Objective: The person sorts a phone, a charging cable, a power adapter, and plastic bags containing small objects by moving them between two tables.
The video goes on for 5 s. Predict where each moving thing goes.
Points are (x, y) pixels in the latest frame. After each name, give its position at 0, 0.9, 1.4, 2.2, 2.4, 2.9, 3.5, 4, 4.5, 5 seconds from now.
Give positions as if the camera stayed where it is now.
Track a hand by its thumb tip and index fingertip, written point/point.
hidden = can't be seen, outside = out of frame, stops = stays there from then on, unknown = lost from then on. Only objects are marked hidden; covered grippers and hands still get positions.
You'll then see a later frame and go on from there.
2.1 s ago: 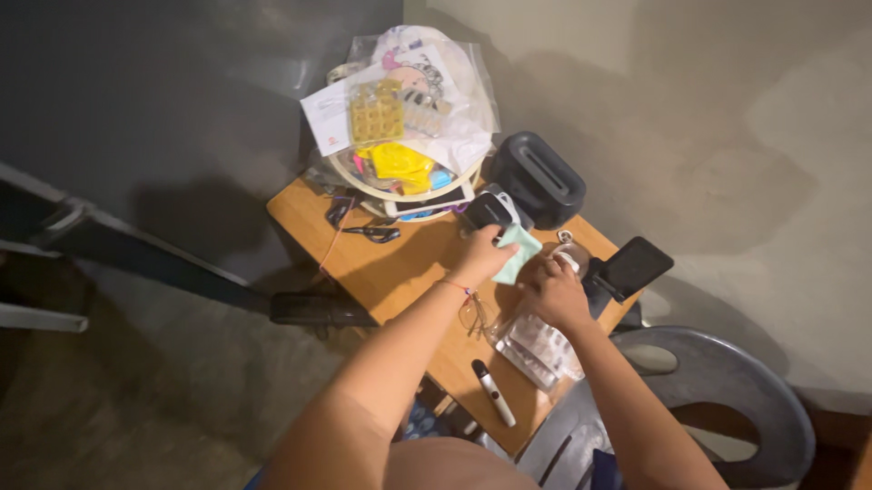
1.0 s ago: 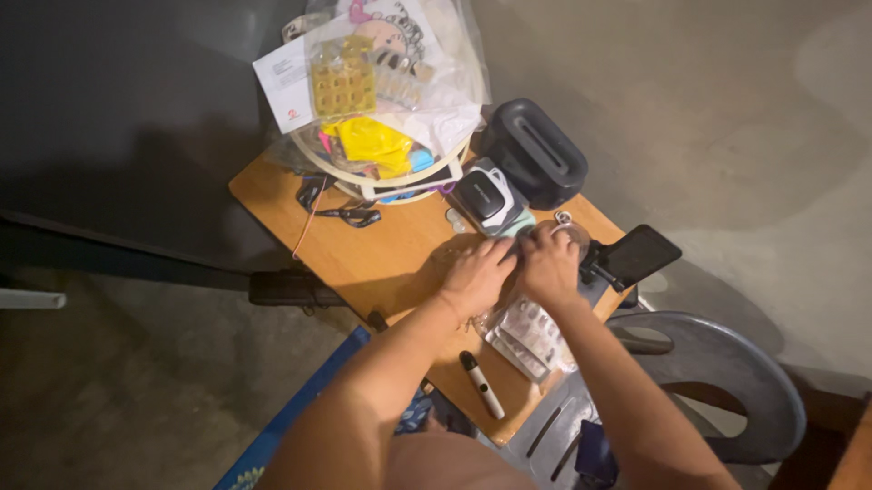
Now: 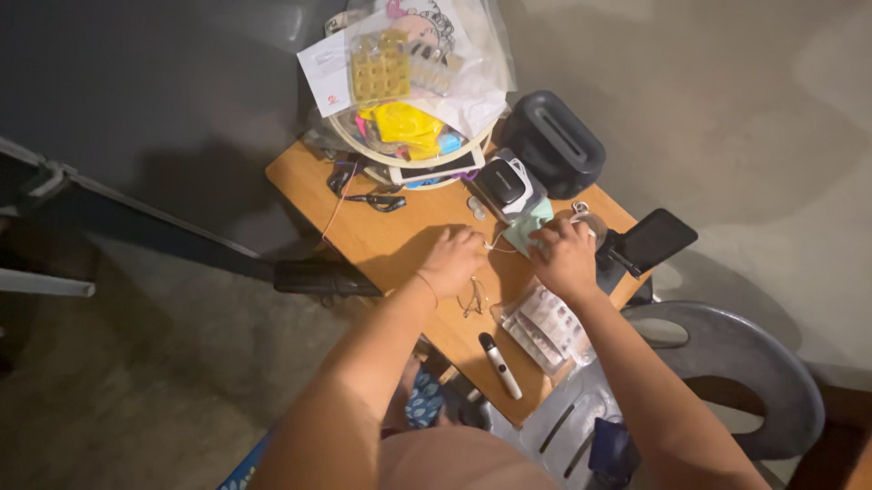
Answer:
mint green cloth: (529, 226) (513, 241) stops
wire-frame eyeglasses: (474, 294) (541, 217) (518, 221) (502, 254) stops
small black cap-like piece: (384, 300) (384, 300) (384, 300) (347, 337) (345, 341) (370, 328) (403, 311) stops
white smartphone: (437, 167) (437, 167) (437, 167) (437, 167) (437, 167) (437, 167) (439, 201) (445, 180) (444, 181) (440, 195)
left hand: (472, 268)/(478, 264) (519, 225)/(501, 225) (506, 230)/(496, 220) (320, 283)/(322, 278) (334, 285)/(333, 282) (358, 251)/(356, 250) (400, 210)/(397, 206) (402, 186)/(404, 180) (396, 186)/(396, 185) (412, 226)/(403, 205)
right hand: (532, 250)/(534, 237) (542, 248)/(543, 235) (528, 252)/(528, 228) (377, 319)/(383, 300) (372, 338)/(368, 308) (426, 279)/(430, 266) (457, 191)/(448, 197) (463, 175)/(457, 176) (458, 183)/(458, 179) (468, 192)/(454, 188)

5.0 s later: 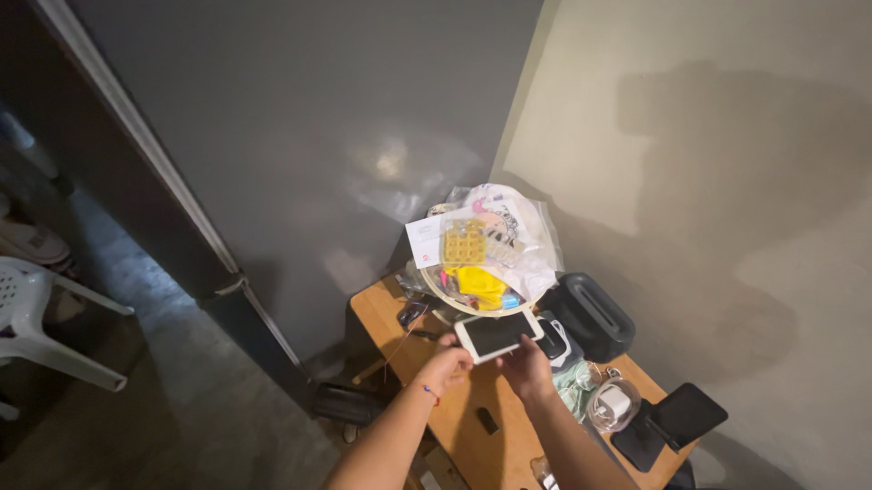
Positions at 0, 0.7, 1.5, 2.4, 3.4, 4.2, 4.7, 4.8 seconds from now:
white smartphone: (499, 333) (458, 367) hidden hidden (480, 313) stops
clear zip bag with cartoon face: (496, 229) (496, 229) (496, 229) (496, 229) (496, 229) (495, 202) (496, 169) (492, 163)
yellow blister pack: (463, 244) (463, 244) (463, 244) (463, 244) (463, 244) (463, 244) (472, 158) (471, 155)
small clear plastic pouch: (463, 241) (463, 241) (463, 241) (463, 241) (463, 241) (463, 241) (472, 157) (472, 154)
white envelope: (432, 241) (432, 241) (432, 241) (432, 241) (432, 241) (432, 241) (444, 170) (449, 177)
left hand: (471, 357)/(464, 338) (446, 351)/(448, 350) (415, 384)/(380, 348) outside (424, 366)/(418, 358) (459, 252)/(452, 242) (455, 209)/(448, 203) (454, 204)/(448, 196)
right hand: (523, 335)/(511, 330) (502, 376)/(498, 361) (475, 377)/(473, 357) (404, 431)/(390, 412) (504, 337)/(506, 328) (540, 227)/(557, 227) (538, 178)/(540, 162) (527, 165)/(531, 152)

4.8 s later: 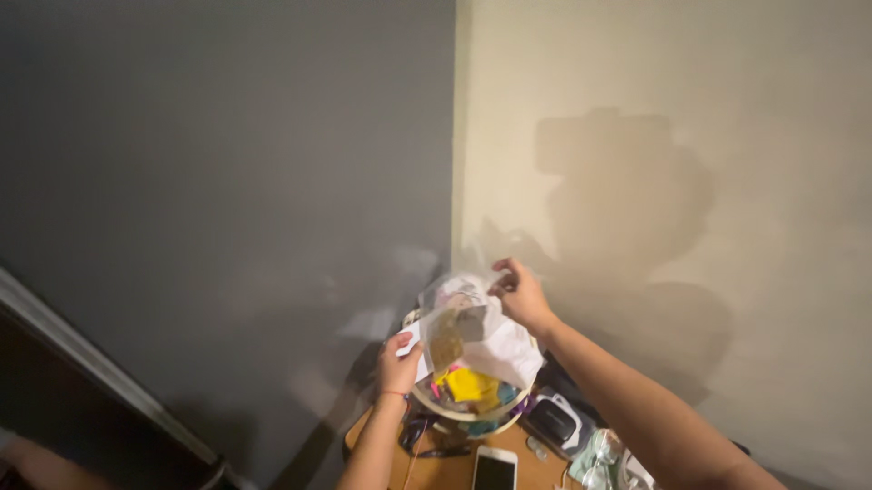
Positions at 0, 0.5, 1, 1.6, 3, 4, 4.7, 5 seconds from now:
clear zip bag with cartoon face: (461, 313) (468, 265) (578, 257) (635, 352) (655, 439) (674, 454) (597, 410) (573, 410)
yellow blister pack: (443, 340) (467, 322) (560, 305) (625, 374) (635, 447) (679, 464) (744, 450) (757, 449)
yellow and white blister packs: hidden (490, 308) (637, 304) (724, 399) (728, 434) (756, 443) (813, 440) (819, 439)
small clear plastic pouch: (443, 338) (467, 319) (558, 302) (628, 372) (640, 443) (688, 459) (764, 442) (781, 446)
white envelope: (414, 347) (467, 312) stops
left hand: (421, 342)/(411, 333) (457, 317)/(466, 309) (531, 298)/(529, 290) (578, 361)/(582, 350) (577, 425)/(582, 424) (609, 442)/(596, 442) (551, 430)/(547, 401) (539, 413)/(548, 408)
right hand: (494, 289)/(494, 272) (531, 238)/(531, 217) (692, 272)/(691, 282) (706, 396)/(679, 367) (669, 448)/(661, 465) (670, 470)/(649, 450) (708, 448)/(695, 440) (713, 438)/(696, 432)

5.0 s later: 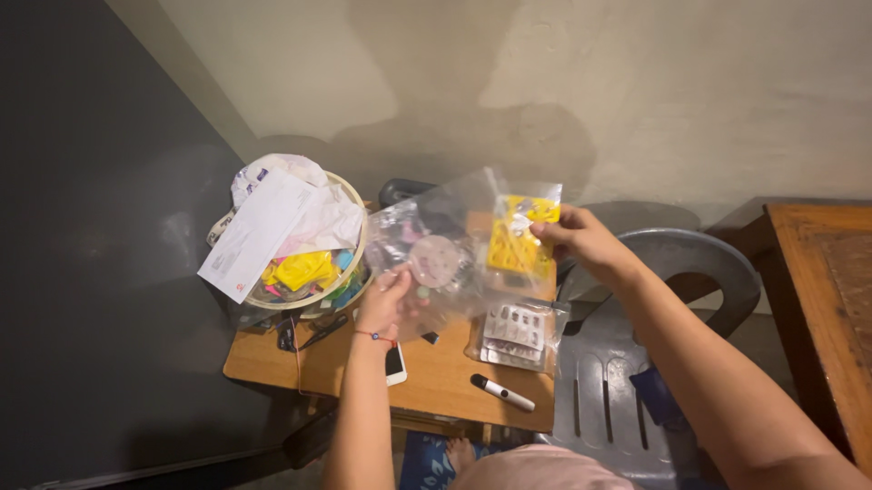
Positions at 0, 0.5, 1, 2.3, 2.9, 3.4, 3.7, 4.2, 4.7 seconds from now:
clear zip bag with cartoon face: (436, 256) (418, 234) (458, 265) (479, 286) (478, 243) (489, 226) (483, 259) (471, 252) (426, 251)
yellow blister pack: (518, 242) (509, 309) (509, 332) (509, 332) (509, 332) (509, 332) (509, 332) (509, 332) (505, 324)
yellow and white blister packs: (527, 225) (519, 293) (515, 329) stops
small clear plastic pouch: (523, 235) (511, 302) (512, 329) (512, 329) (512, 329) (512, 329) (512, 329) (512, 329) (506, 317)
left hand: (408, 274)/(417, 265) (381, 264)/(388, 248) (428, 279)/(436, 260) (397, 278)/(400, 278) (393, 267)/(376, 262) (413, 211)/(433, 198) (419, 204)/(431, 202) (413, 206)/(413, 210) (396, 239)/(391, 238)
right hand: (536, 226)/(528, 226) (514, 296)/(521, 294) (560, 238)/(541, 251) (531, 242)/(534, 247) (541, 208)/(537, 218) (540, 172)/(538, 170) (532, 185)/(526, 184) (539, 183)/(525, 182) (517, 300)/(533, 296)

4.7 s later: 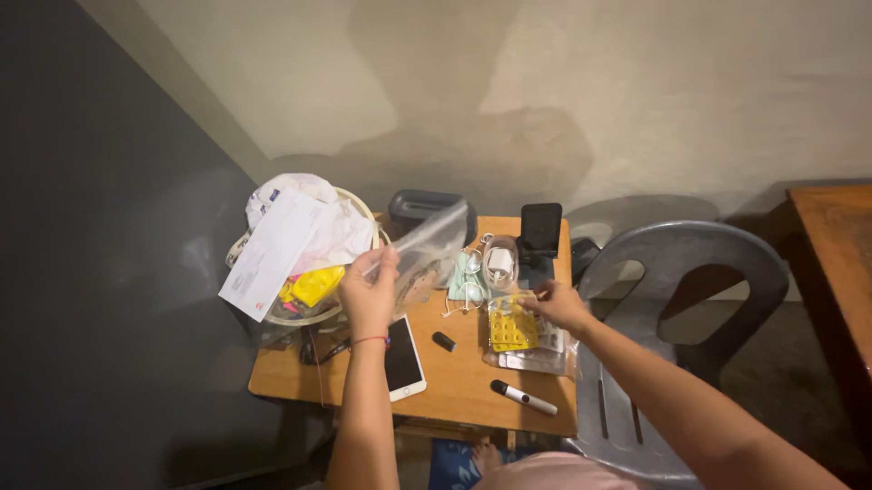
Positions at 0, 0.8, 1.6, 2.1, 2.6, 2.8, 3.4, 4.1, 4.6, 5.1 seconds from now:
clear zip bag with cartoon face: (422, 261) (438, 299) (438, 315) (442, 317) (444, 321) (448, 320) (446, 316) (431, 303) (415, 306) (434, 306)
yellow blister pack: (511, 327) (509, 339) (511, 248) (503, 240) (500, 236) (501, 240) (504, 243) hidden hidden hidden
small clear plastic pouch: (511, 320) (508, 334) (506, 252) (499, 243) (494, 239) (495, 243) (499, 246) hidden hidden hidden
left hand: (392, 252)/(388, 252) (415, 262)/(413, 260) (422, 266)/(432, 253) (434, 267)/(433, 256) (447, 267)/(450, 259) (452, 272)/(458, 266) (453, 274)/(461, 268) (461, 239)/(453, 236) (488, 244)/(490, 238) (597, 298)/(598, 271)
right hand: (520, 302)/(537, 297) (501, 321)/(515, 305) (540, 238)/(535, 234) (532, 224)/(526, 224) (526, 215)/(521, 216) (521, 216)/(517, 217) (512, 217)/(509, 220) (487, 263)/(480, 259) (483, 294)/(468, 293) (485, 275)/(465, 276)

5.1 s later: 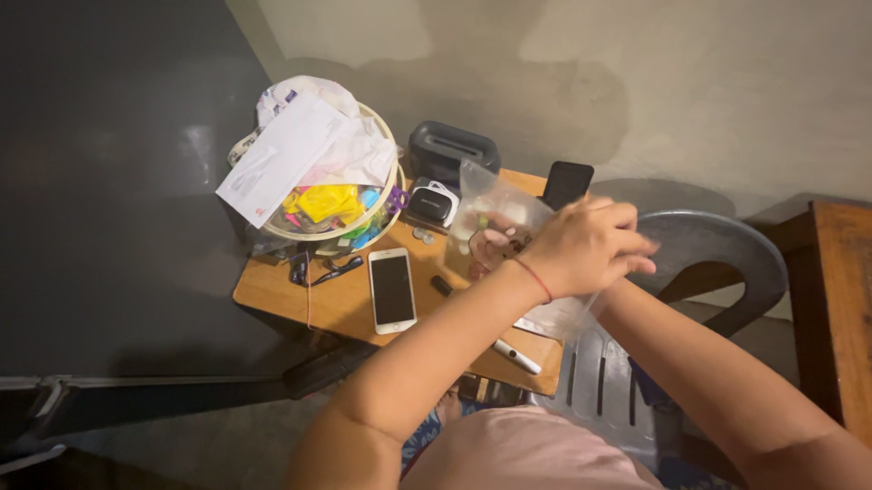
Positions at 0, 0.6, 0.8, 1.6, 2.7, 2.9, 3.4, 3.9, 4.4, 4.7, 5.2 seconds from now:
clear zip bag with cartoon face: (501, 245) (557, 234) (558, 234) (491, 220) (438, 247) stops
yellow blister pack: hidden (489, 257) (496, 256) (523, 237) (522, 232) (535, 246) (516, 275) (467, 336) (435, 341) (426, 342) (491, 277)
small clear plastic pouch: hidden (489, 260) (495, 259) (523, 235) (518, 227) (522, 215) (433, 224) (444, 252) (309, 319) (316, 313) (330, 302)
left hand: (656, 271)/(666, 243) (493, 231)/(499, 226) (496, 229)/(499, 223) (444, 224)/(450, 225) (513, 219)/(510, 220) (518, 216)/(516, 217) (428, 208)/(431, 213) (459, 262)/(442, 242) (308, 328)/(295, 329) (326, 337)/(294, 331) (351, 315)/(304, 306)
right hand: (521, 219)/(497, 214) (549, 196)/(515, 197) (565, 215)/(540, 208) (571, 206)/(550, 210) (559, 228)/(544, 235) (554, 235)/(543, 240) (523, 267)/(529, 256) (495, 251)/(491, 242) (439, 354)/(431, 313) (423, 357)/(428, 315) (495, 272)/(491, 255)

